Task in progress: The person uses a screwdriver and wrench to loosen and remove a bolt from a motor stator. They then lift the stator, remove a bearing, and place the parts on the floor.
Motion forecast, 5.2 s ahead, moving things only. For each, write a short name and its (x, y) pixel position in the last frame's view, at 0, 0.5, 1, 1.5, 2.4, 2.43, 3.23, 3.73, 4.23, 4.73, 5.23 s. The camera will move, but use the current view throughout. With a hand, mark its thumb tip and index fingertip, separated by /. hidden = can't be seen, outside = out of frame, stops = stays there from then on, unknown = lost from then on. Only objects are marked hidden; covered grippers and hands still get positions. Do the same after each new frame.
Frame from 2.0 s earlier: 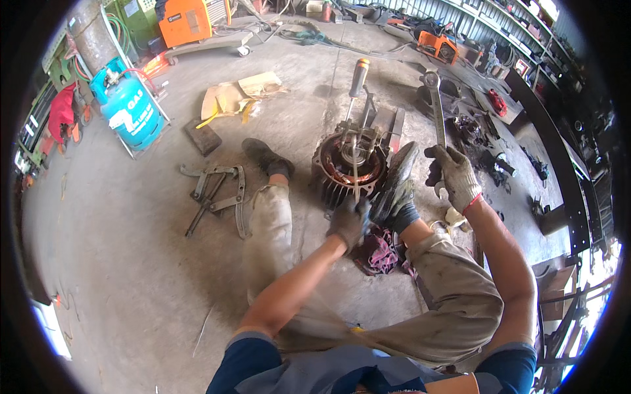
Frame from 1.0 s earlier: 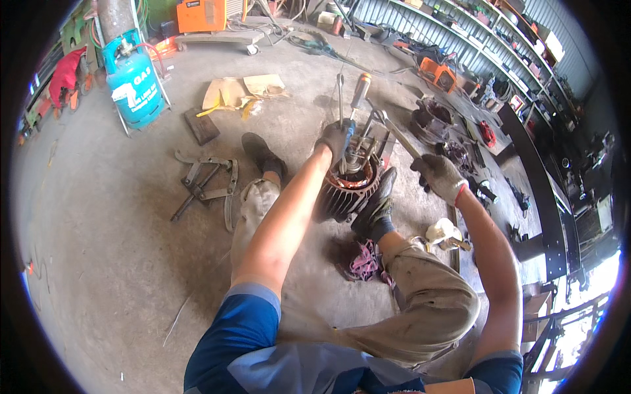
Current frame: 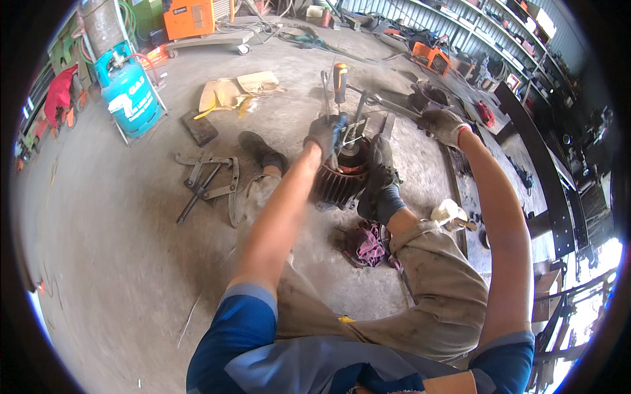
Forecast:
large combination wrench: (402, 110) (407, 112) (412, 112) (408, 116) (401, 122) (400, 122) (395, 138) (382, 144) (399, 140) (405, 138) (393, 135)
smaller combination wrench: (328, 113) (304, 135) (318, 123) (315, 128) (331, 146) (333, 146) (352, 165) (364, 167) (335, 178) (333, 130) (333, 118)
orange and black screwdriver: (339, 92) (339, 92) (339, 92) (339, 92) (342, 103) (343, 104) (355, 110) (359, 111) (357, 110) (355, 112) (342, 108)
finned motor stator with copper windings: (344, 172) (344, 172) (344, 172) (344, 172) (343, 174) (345, 175) (338, 158) (358, 162) stops
left hand: (344, 115)/(344, 123) (293, 139)/(297, 138) (318, 131)/(313, 126) (316, 132)/(314, 128) (323, 160)/(310, 165) (324, 160)/(312, 163) (359, 169)/(361, 179) (383, 173)/(389, 172) (343, 189)/(342, 201) (373, 141)/(344, 138) (367, 128)/(349, 134)
right hand: (419, 122)/(423, 126) (422, 122)/(425, 122) (423, 121)/(428, 122) (422, 128)/(428, 132) (407, 133)/(420, 143) (408, 133)/(421, 141) (407, 154)/(399, 167) (386, 154)/(376, 170) (411, 159)/(408, 166) (418, 153)/(418, 158) (405, 154)/(405, 162)

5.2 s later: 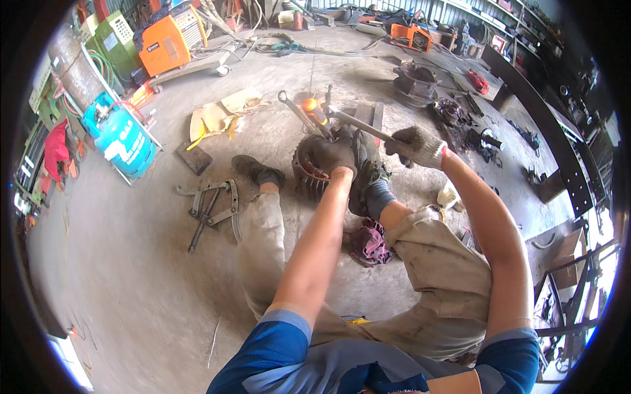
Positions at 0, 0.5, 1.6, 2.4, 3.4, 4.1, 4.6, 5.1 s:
large combination wrench: (371, 129) (358, 125) (349, 128) (348, 125) (383, 108) (409, 97) (394, 84) (379, 88)
smaller combination wrench: (310, 124) (308, 131) (307, 131) (274, 94) (287, 125) (303, 132) (308, 126) (312, 137)
orange and black screwdriver: (315, 112) (299, 107) (296, 101) (293, 92) (297, 101) (299, 100) (303, 92) (304, 94)
left hand: (346, 126)/(330, 136) (333, 131)/(322, 139) (328, 129)/(324, 137) (302, 95)/(289, 101) (323, 125)/(301, 127) (331, 137)/(319, 137) (328, 133)/(321, 135) (328, 132)/(323, 134)
right hand: (387, 146)/(389, 154) (372, 140)/(378, 146) (364, 145)/(365, 151) (363, 144)/(363, 150) (398, 133)/(401, 136) (427, 98)/(420, 92) (408, 75)/(403, 73) (397, 88)/(400, 82)

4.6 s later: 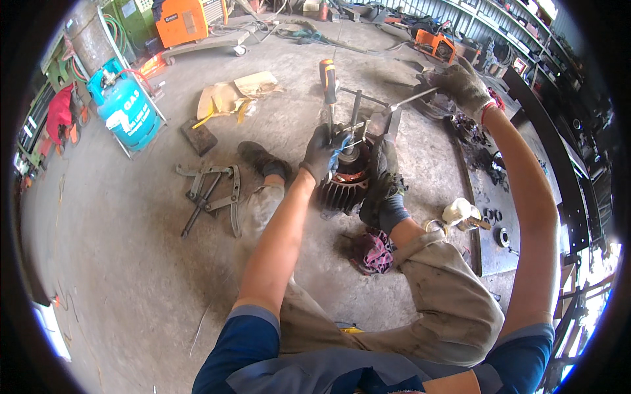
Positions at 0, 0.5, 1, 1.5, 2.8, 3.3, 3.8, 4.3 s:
large combination wrench: (424, 94) (408, 95) (410, 97) (415, 98) (408, 114) (407, 120) (374, 146) (365, 146)
smaller combination wrench: (328, 123) (331, 135) (305, 146) (317, 131) (327, 142) (322, 154) (359, 170) (352, 174)
orange and black screwdriver: (329, 86) (330, 89) (330, 89) (330, 89) (326, 100) (328, 103) (347, 117) (350, 116)
small bearing puller with T-handle: (353, 124) (354, 123) (352, 126) (358, 126) (351, 129) (349, 133) (344, 139) (345, 140)
finned motor stator with copper windings: (346, 177) (346, 177) (346, 177) (346, 177) (345, 176) (342, 177) (332, 172) (337, 172)
left hand: (349, 134)/(341, 135) (350, 133)/(343, 134) (301, 156)/(304, 157) (309, 138)/(303, 133) (328, 150)/(308, 160) (322, 159)/(320, 174) (365, 167)/(371, 183) (376, 174)/(382, 174)
right hand: (440, 87)/(435, 84) (428, 99)/(430, 93) (427, 101)/(433, 96) (436, 100)/(435, 95) (427, 125)/(434, 126) (433, 134)/(434, 150) (376, 162)/(368, 177) (364, 157)/(360, 170)

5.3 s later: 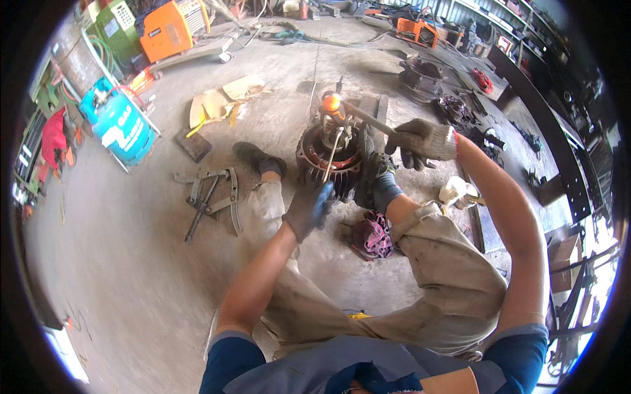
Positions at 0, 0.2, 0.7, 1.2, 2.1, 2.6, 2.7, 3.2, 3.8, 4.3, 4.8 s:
large combination wrench: (379, 125) (375, 108) (372, 107) (371, 108) (366, 112) (373, 115) (397, 100) (393, 79) (382, 85) (387, 88) (383, 101)
smaller combination wrench: (328, 169) (319, 173) (285, 121) (311, 91) (267, 124) (262, 119) (261, 115) (276, 94) (271, 92) (273, 87) (276, 89)
orange and black screwdriver: (334, 108) (325, 106) (325, 106) (318, 100) (290, 130) (291, 123) (289, 116) (296, 97) (294, 100) (296, 98) (298, 91)
small bearing puller with T-handle: (337, 128) (336, 125) (333, 123) (335, 123) (331, 121) (335, 118) stops
left hand: (330, 183)/(332, 197) (314, 194)/(313, 208) (317, 123)/(305, 119) (328, 100)/(323, 100) (285, 125)/(280, 117) (275, 112)/(273, 111) (271, 104)/(272, 105) (281, 74)/(285, 80) (282, 78)/(279, 76) stops
right hand: (393, 137)/(393, 152) (392, 121)/(398, 118) (385, 117)/(395, 121) (385, 120)/(391, 121) (382, 122)/(388, 126) (393, 120)/(394, 115) (408, 109)/(406, 104) (404, 79)/(409, 73) (392, 87)/(401, 82) (395, 95)/(402, 92) (391, 109)/(405, 113)

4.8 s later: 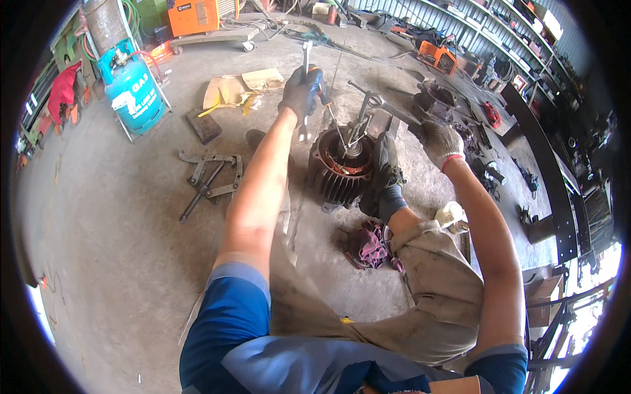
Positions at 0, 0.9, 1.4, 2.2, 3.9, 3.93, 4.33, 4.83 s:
large combination wrench: (403, 118) (408, 119) (405, 122) (407, 126) (397, 143) (398, 137) (418, 94) (357, 70)
smaller combination wrench: (305, 87) (318, 136) (316, 139) (311, 154) (366, 175) (364, 173) (335, 169) (327, 173)
orange and black screwdriver: (323, 94) (323, 90) (323, 90) (314, 100) (379, 150) (379, 151) (379, 151) (365, 161)
small bearing puller with T-handle: (359, 123) (361, 126) (358, 125) (360, 123) (352, 135) (353, 132) (354, 129) (342, 139)
left hand: (316, 74)/(314, 74) (318, 139)/(319, 139) (319, 145)/(308, 140) (297, 158)/(286, 159) (375, 173)/(380, 184) (372, 173)/(377, 184) (336, 174)/(335, 185) (322, 185)/(321, 190)
right hand: (410, 128)/(421, 134) (413, 131)/(427, 136) (414, 136)/(426, 138) (422, 143)/(416, 144) (413, 163)/(407, 161) (417, 159)/(410, 156) (416, 115)/(413, 121) (368, 91)/(357, 82)

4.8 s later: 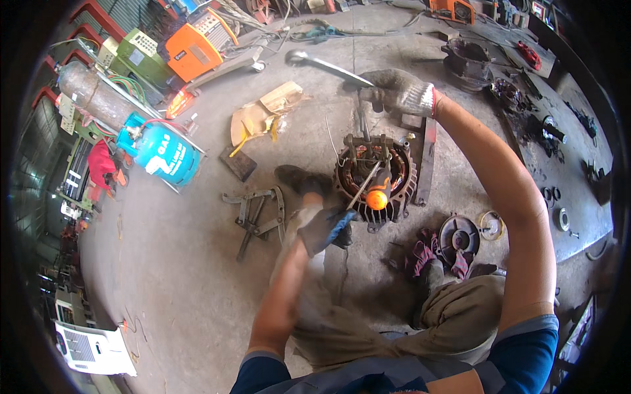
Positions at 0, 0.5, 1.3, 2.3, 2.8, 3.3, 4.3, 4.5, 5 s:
large combination wrench: (343, 75) (356, 95) (362, 84) (441, 102) (405, 90) (417, 105) (413, 134) (405, 145) (355, 162)
smaller combination wrench: (356, 198) (341, 196) (319, 181) (326, 184) (324, 187) (326, 182) (328, 189) (329, 191) hidden
orange and black screwdriver: (377, 197) (310, 158) (305, 136) (305, 139) (305, 139) (305, 139) (305, 139) (305, 139) (331, 181)
small bearing puller with T-handle: (368, 150) (369, 146) (366, 139) (377, 131) (378, 140) (375, 134) (369, 145) (368, 148) (369, 156)
left hand: (351, 215)/(355, 218) (335, 205)/(336, 213) (375, 177)/(350, 167) (378, 182)/(365, 170) (376, 182)/(362, 172) (374, 175)/(361, 172) (315, 198)/(323, 202) (316, 201)/(324, 205) (384, 219)/(391, 209)
right hand: (365, 97)/(350, 88) (370, 107)/(383, 104) (366, 107)/(384, 112) (445, 112)/(443, 106) (416, 96)/(421, 89) (416, 111)/(438, 110) (436, 152)/(426, 149) (426, 171)/(415, 170) (347, 189)/(342, 186)

